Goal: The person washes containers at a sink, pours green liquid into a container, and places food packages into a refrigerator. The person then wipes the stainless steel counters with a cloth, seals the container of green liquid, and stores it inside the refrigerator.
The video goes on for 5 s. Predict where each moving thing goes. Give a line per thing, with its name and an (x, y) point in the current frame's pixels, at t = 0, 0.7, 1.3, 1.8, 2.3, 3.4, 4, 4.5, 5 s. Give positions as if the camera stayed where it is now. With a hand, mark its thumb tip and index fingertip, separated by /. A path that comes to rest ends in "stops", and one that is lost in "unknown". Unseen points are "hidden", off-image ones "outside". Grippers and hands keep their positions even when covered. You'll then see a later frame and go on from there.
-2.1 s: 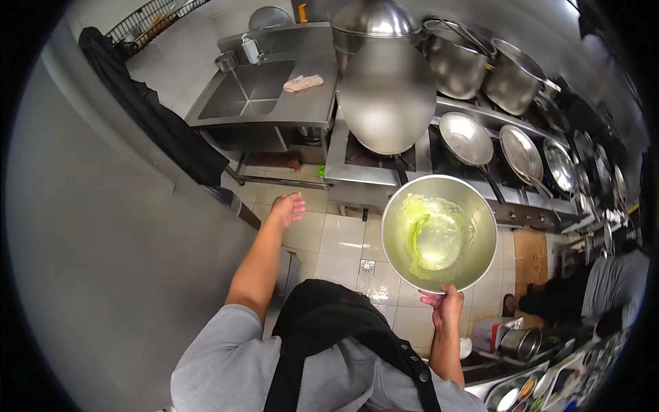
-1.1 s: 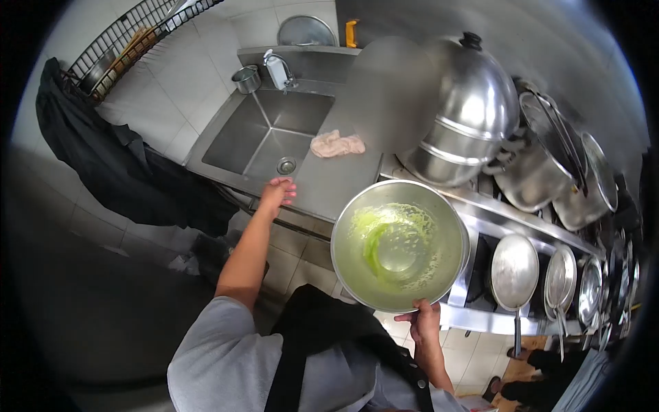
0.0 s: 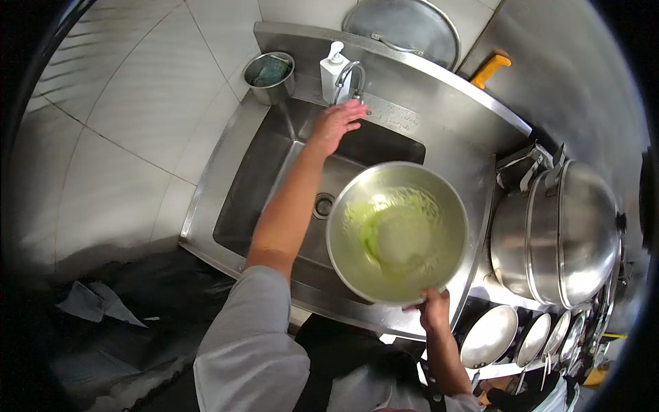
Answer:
stainless steel mixing bowl: (396, 233) (342, 181) (350, 168) (325, 187) (310, 193) (332, 172) (370, 187) (397, 251) (439, 256)
left hand: (350, 107)/(359, 103) (287, 189)/(289, 192) (308, 190)/(312, 188) (286, 207)/(287, 205) (278, 208)/(278, 210) (304, 209)/(302, 201) (326, 205)/(329, 196) (358, 142)/(360, 120) (353, 143)/(353, 120)
right hand: (425, 288)/(420, 282) (371, 219)/(366, 220) (383, 213)/(381, 203) (364, 220)/(360, 221) (360, 225)/(356, 219) (393, 206)/(407, 200) (413, 238)/(423, 220) (436, 285)/(453, 263) (455, 309)/(451, 306)

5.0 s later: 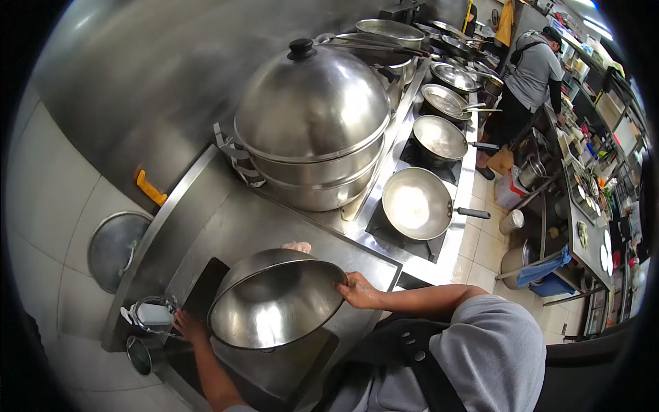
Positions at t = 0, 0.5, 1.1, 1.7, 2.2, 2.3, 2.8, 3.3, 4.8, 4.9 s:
stainless steel mixing bowl: (277, 300) (296, 300) (374, 325) (422, 355) (388, 339) (382, 337) (350, 324) (368, 342) (327, 283) (326, 281)
left hand: (199, 319)/(183, 312) (207, 332)/(189, 323) (370, 381)/(351, 378) (425, 387)/(426, 385) (387, 359)/(393, 352) (385, 360)/(389, 354) (398, 344)/(401, 337) (378, 348)/(381, 336) (337, 298)/(337, 295) (334, 295)/(334, 293)
right hand: (337, 286)/(335, 287) (357, 284)/(359, 289) (412, 279)/(414, 283) (445, 326)/(418, 320) (401, 328)/(392, 328) (395, 332)/(386, 333) (361, 320)/(354, 316) (389, 333)/(382, 333) (318, 269)/(318, 267) (320, 268)/(320, 266)

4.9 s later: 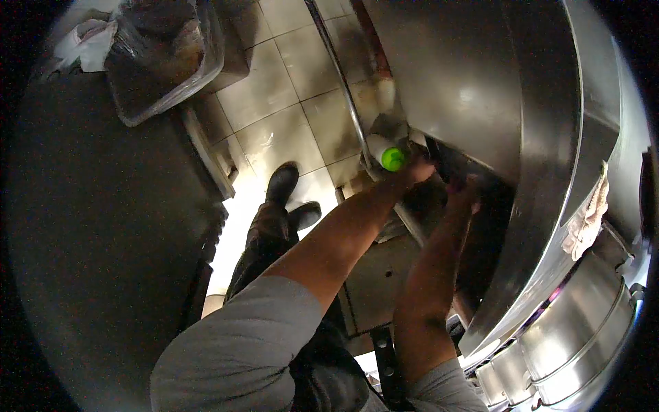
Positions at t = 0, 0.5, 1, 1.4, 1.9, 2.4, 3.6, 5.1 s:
small clear bag of food: hidden hidden hidden hidden hidden outside hidden (68, 364)
small clear bag of food: hidden hidden hidden hidden hidden outside hidden (72, 365)
left hand: (434, 163)/(432, 163) (428, 170)/(429, 163) (318, 215)/(319, 212) (280, 298)/(279, 295) (204, 360)/(198, 353) outside outside (89, 369)/(88, 365)
right hand: (474, 178)/(468, 175) (449, 156)/(459, 159) (341, 183)/(347, 180) (311, 286)/(320, 274) (291, 282)/(298, 285) (209, 347)/(213, 345) (78, 361)/(66, 356) (65, 347)/(60, 344)

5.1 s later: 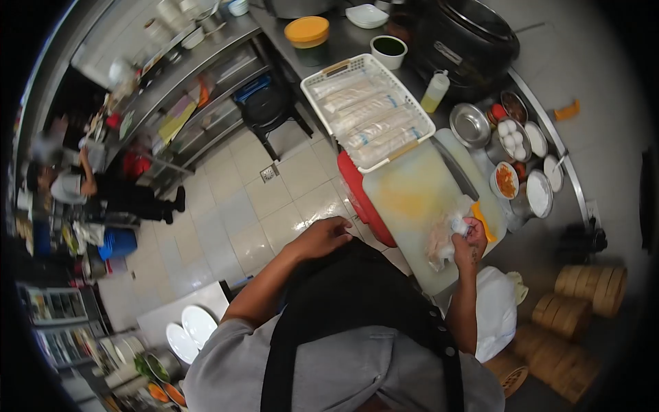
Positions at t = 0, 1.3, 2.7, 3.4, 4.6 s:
white plastic basket of wrapped food: (367, 111) (367, 111) (367, 111) (370, 113) (418, 251)
small clear bag of food: (449, 231) (386, 80) (387, 83) (338, 257) (338, 257)
small clear bag of food: (440, 248) (363, 54) (378, 92) (388, 305) (388, 305)
left hand: (351, 237)/(349, 228) (373, 72)/(374, 71) (370, 92)/(380, 82) (328, 72)/(327, 72) (491, 206)/(492, 210)
right hand: (457, 233)/(465, 219) (405, 112)/(416, 115) (402, 116)/(420, 122) (397, 149)/(398, 157) (336, 340)/(341, 340)

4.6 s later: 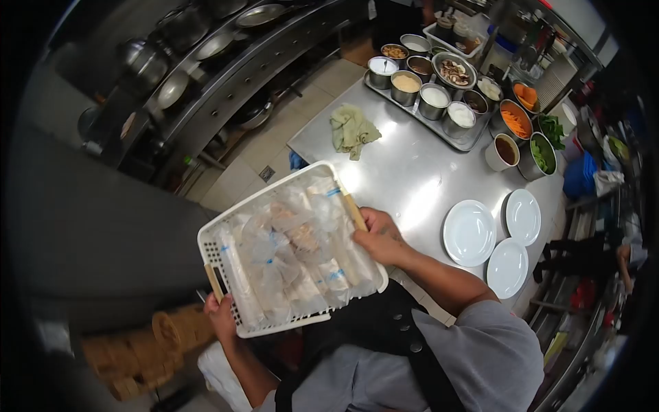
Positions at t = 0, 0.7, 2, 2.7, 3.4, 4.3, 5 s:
white plastic basket of wrapped food: (292, 250) (311, 274) (305, 233) (304, 223) (292, 219) (276, 218) (255, 192)
left hand: (227, 266)/(227, 263) (238, 251)/(236, 254) (258, 170)/(279, 180) (278, 154)/(295, 165) (276, 163)/(293, 177) (255, 172)/(271, 183) (238, 147)/(255, 156)
right hand: (355, 199)/(352, 196) (372, 301)/(375, 293) (236, 343)/(228, 338) (151, 355)/(155, 350) (75, 343)/(88, 352) (106, 250)/(102, 282) (174, 303)/(182, 333)

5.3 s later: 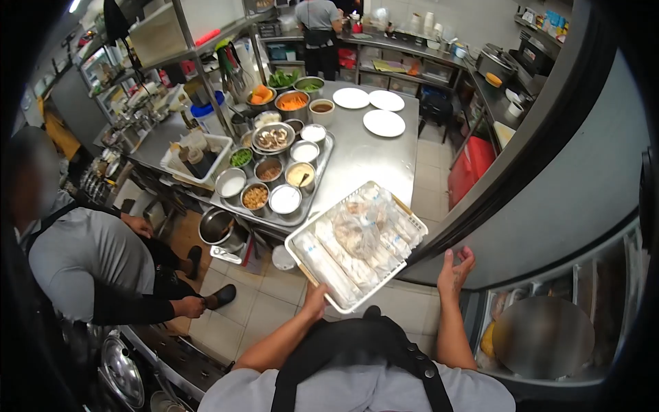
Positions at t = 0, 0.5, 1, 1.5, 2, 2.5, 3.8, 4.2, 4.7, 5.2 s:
white plastic basket of wrapped food: (356, 245) (361, 242) (361, 241) (363, 241) (380, 241) (421, 297) (557, 291) (574, 289) (581, 290) (580, 299)
refrigerator door: (546, 196) (534, 170) (536, 109) stops
left hand: (327, 289)/(324, 272) (341, 284)/(340, 275) (343, 284)/(342, 277) (339, 284)/(339, 271) (328, 270)/(337, 256) (371, 279)/(378, 277) (555, 238)/(562, 239) (579, 231)/(581, 240) (583, 239)/(581, 235) (590, 240)/(587, 236)
right hand: (451, 252)/(466, 248) (454, 228)/(465, 226) (431, 199)/(437, 194) (398, 199)/(404, 201) (440, 222)/(442, 225) (467, 331)/(471, 329) (556, 361)/(557, 359) (569, 353)/(568, 354) (579, 344)/(577, 346) (585, 343)/(583, 346)

